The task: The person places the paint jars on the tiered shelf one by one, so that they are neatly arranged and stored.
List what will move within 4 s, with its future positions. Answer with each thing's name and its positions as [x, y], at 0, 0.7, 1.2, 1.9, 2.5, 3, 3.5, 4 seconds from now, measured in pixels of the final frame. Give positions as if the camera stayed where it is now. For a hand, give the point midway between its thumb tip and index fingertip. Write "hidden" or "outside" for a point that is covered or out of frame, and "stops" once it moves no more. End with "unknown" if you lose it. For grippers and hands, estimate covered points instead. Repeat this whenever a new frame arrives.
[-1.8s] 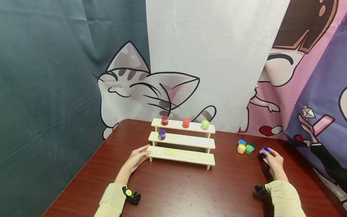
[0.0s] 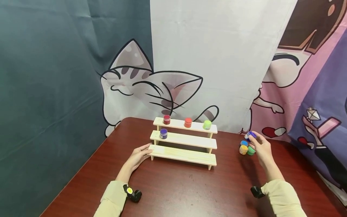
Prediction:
dark blue paint jar: [250, 136] [226, 134] [210, 131] [191, 136] [187, 138] stops
right hand: [251, 134] [226, 132] [210, 130] [191, 134] [186, 136] [186, 136] [193, 135] [204, 136]

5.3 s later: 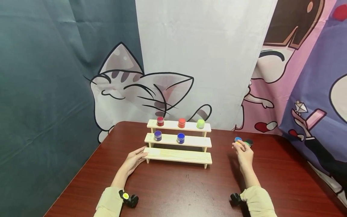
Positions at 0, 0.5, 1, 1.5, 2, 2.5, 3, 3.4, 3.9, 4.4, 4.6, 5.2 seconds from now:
green paint jar: [247, 144] [247, 144] [247, 144] [245, 146] [246, 146] [246, 147] [249, 146] [250, 145] [251, 135] [241, 132] [234, 132] [213, 135]
right hand: [236, 143] [250, 146] [252, 148] [248, 147] [247, 147] [248, 148] [251, 146] [253, 145] [253, 135] [242, 133] [236, 133] [215, 135]

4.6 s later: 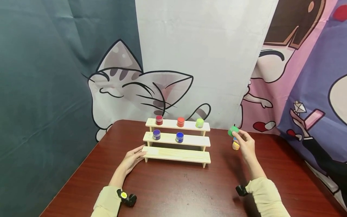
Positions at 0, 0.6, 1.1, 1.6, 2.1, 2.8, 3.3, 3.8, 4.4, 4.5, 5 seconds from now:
green paint jar: [233, 131] [212, 134] [204, 137] [201, 138] stops
right hand: [235, 132] [214, 134] [205, 137] [202, 138] [201, 139] [208, 136] [221, 136] [229, 141] [235, 145] [236, 146] [239, 146]

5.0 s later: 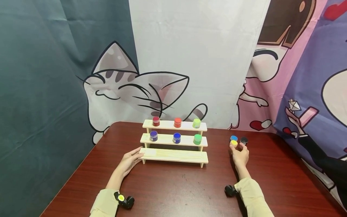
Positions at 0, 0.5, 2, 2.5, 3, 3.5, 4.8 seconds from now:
yellow paint jar: [233, 144] [233, 144] [234, 145] [235, 144] [233, 143] [233, 143] [231, 136]
right hand: [236, 145] [236, 144] [236, 143] [236, 142] [235, 142] [235, 141] [233, 134]

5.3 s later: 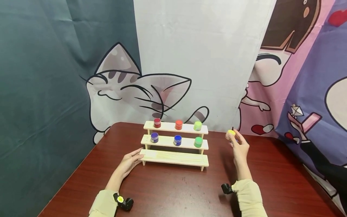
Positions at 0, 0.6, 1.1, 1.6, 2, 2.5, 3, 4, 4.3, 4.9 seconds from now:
yellow paint jar: [230, 134] [227, 131] [217, 131] [211, 132] [203, 133] [191, 136] [178, 138] [158, 144] [155, 147] [153, 152]
right hand: [232, 132] [229, 128] [219, 129] [213, 130] [205, 132] [192, 134] [178, 136] [157, 142] [154, 145] [151, 151]

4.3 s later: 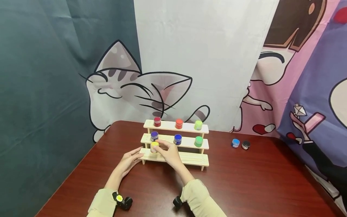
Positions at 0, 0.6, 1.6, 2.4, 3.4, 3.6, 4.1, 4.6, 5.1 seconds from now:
right hand: [154, 145] [151, 150] [154, 148] [175, 132] [228, 127] [235, 130] [246, 136] [251, 142] [249, 145]

